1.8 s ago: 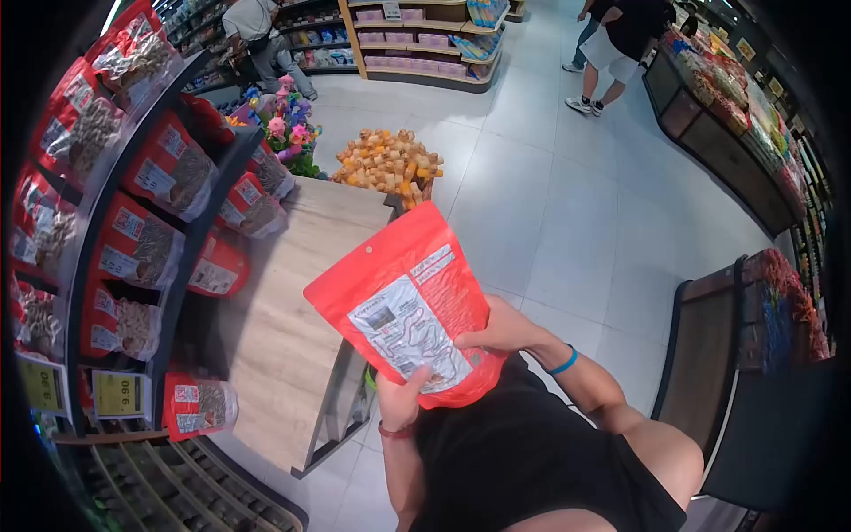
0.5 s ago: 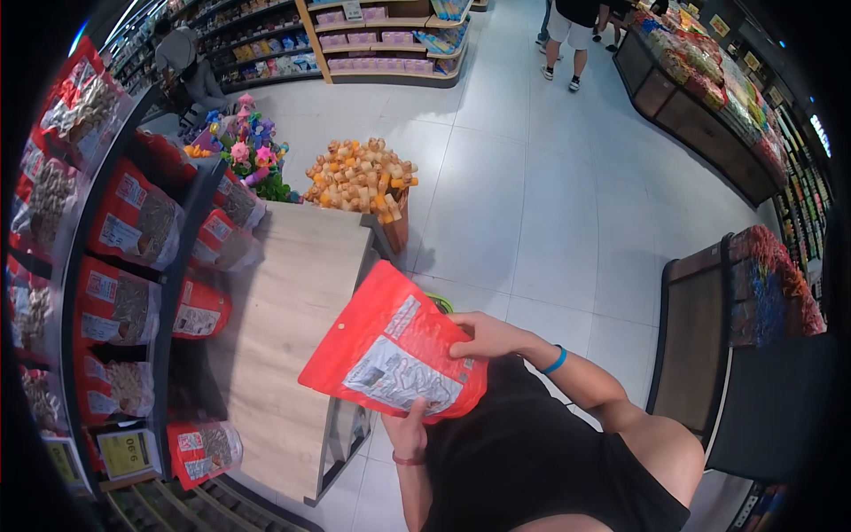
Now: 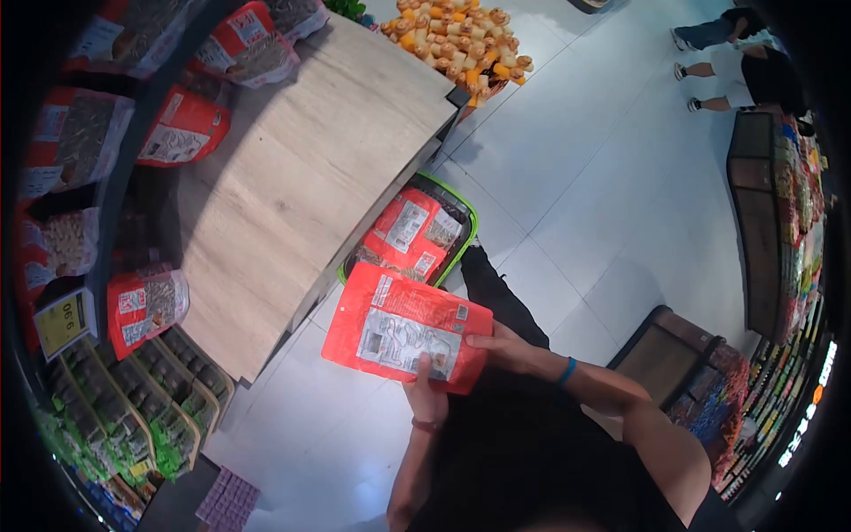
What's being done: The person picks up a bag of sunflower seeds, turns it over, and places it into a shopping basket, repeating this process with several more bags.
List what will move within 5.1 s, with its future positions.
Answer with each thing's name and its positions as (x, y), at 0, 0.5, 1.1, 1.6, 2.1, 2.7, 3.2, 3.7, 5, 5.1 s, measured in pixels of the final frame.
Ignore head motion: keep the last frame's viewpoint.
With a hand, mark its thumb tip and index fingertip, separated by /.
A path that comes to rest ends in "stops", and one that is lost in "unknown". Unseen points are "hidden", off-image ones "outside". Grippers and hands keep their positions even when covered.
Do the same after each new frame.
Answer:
red sunflower seed bag: (407, 330) (439, 279) (423, 257) (404, 277) (420, 271) (418, 281) hidden hidden (381, 251) (381, 251)
left hand: (424, 358)/(420, 343) (421, 339)/(418, 338) (408, 263)/(379, 251) (389, 289)/(384, 281) (381, 279)/(382, 271) (392, 279)/(383, 276) (389, 289)/(379, 284) (394, 295)/(382, 289) (463, 302)/(448, 301) (463, 302)/(447, 300)
right hand: (470, 337)/(460, 319) (463, 271)/(459, 250) (432, 244)/(416, 232) (398, 246)/(402, 227) (412, 247)/(416, 237) (411, 258)/(402, 244) (415, 253)/(406, 238) (414, 262)/(405, 245) (515, 250)/(518, 253) (513, 247)/(516, 250)

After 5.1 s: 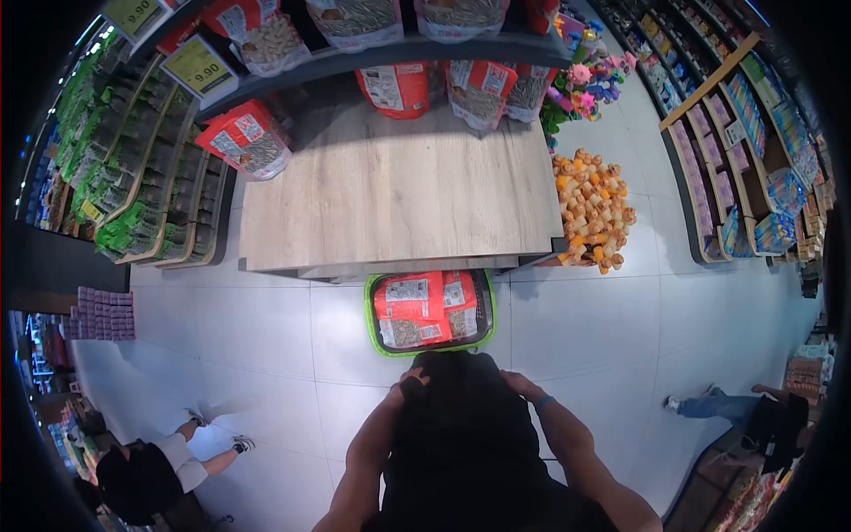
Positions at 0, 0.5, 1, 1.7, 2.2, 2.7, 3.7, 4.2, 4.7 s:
red sunflower seed bag: (479, 92) (479, 92) (479, 92) (475, 91) (484, 101) (495, 115) (456, 159) (430, 192) (430, 195)
left hand: (431, 376)/(421, 366) (415, 379)/(416, 378) (413, 394)/(413, 395) (475, 406)/(478, 407) (482, 405)/(486, 404) (478, 404)/(482, 403) (468, 399)/(474, 395) stops
right hand: (500, 370)/(499, 375) (499, 358)/(504, 360) (481, 305)/(481, 308) (476, 101)/(487, 99) (492, 112)/(496, 105) (506, 132)/(510, 123) (473, 179)/(476, 173) (454, 205)/(454, 195) (453, 209)/(452, 197)

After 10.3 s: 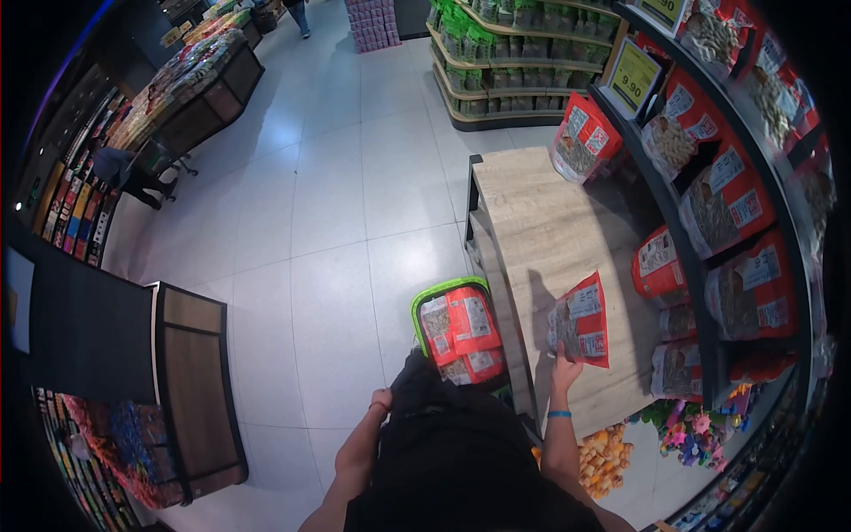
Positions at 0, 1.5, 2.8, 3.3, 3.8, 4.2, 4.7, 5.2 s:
red sunflower seed bag: (580, 323) (525, 299) (436, 277) (430, 272) (426, 277) (423, 283) (421, 287) (419, 288)
left hand: (388, 387)/(390, 393) (412, 315)/(421, 305) (418, 327)/(417, 303) (412, 317)/(408, 293) (398, 311)/(402, 298) (394, 318)/(400, 305) (395, 323)/(401, 310) (396, 330)/(400, 314)
right hand: (560, 343)/(570, 339) (524, 348)/(526, 332) (463, 314)/(459, 307) (449, 322)/(449, 304) (442, 328)/(444, 307) (440, 332)/(441, 315) (440, 336)/(441, 319) (443, 347)/(442, 319)

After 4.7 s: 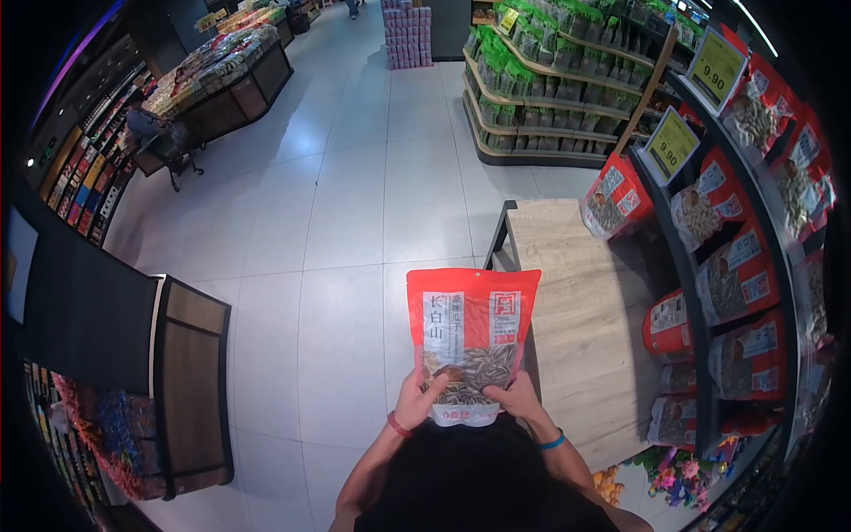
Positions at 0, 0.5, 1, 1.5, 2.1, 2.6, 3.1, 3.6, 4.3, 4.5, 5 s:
red sunflower seed bag: (469, 343) (465, 342) (459, 342) (453, 346) (452, 349) (450, 351) (452, 356) (458, 364) (477, 365) (477, 373) (493, 391)
left hand: (445, 377)/(448, 363) (441, 381)/(444, 365) (435, 377)/(441, 368) (429, 378)/(434, 367) (429, 378)/(436, 375) (428, 383)/(433, 373) (428, 386)/(435, 381) (432, 392)/(438, 382) (461, 421)/(460, 402) (465, 428)/(464, 411) (468, 444)/(470, 429)
right hand: (484, 390)/(482, 372) (484, 400)/(482, 372) (480, 405)/(478, 372) (477, 409)/(473, 372) (476, 410)/(474, 374) (474, 414)/(472, 375) (475, 417)/(471, 380) (477, 423)/(476, 385) (493, 424)/(491, 394) (495, 433)/(504, 387) (504, 453)/(539, 405)

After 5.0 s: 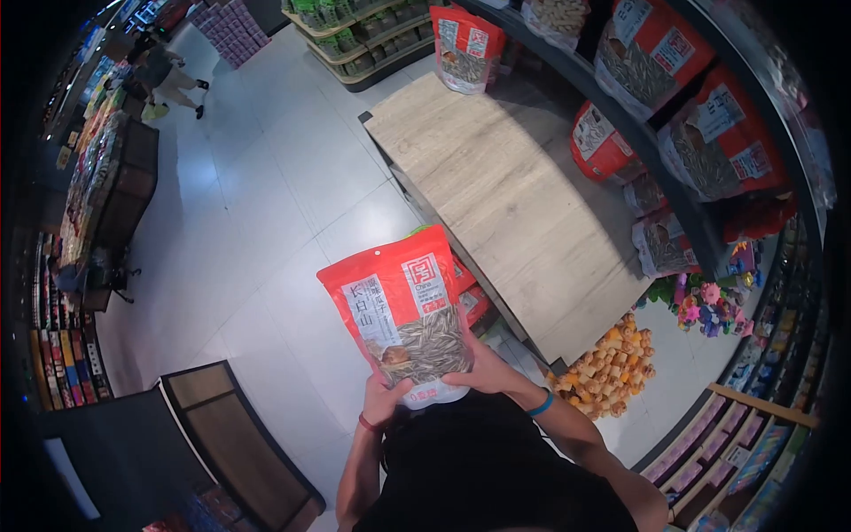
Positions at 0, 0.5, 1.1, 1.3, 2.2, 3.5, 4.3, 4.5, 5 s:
red sunflower seed bag: (403, 315) (391, 295) (398, 305) (422, 320) (443, 299) (441, 301) (441, 311) stops
left hand: (411, 382)/(410, 363) (371, 310)/(378, 298) (395, 305)/(404, 292) (419, 302)/(424, 285) (400, 341)/(399, 338) (400, 342)/(398, 338) (399, 340)/(402, 332) (397, 338)/(400, 333) (413, 361)/(412, 356)
right hand: (446, 378)/(461, 307) (426, 345)/(434, 290) (418, 317)/(426, 311) (438, 330)/(438, 332) (424, 297)/(425, 295) (442, 315)/(439, 301) (437, 339)/(442, 339) (455, 334)/(457, 335) (591, 276)/(583, 278)

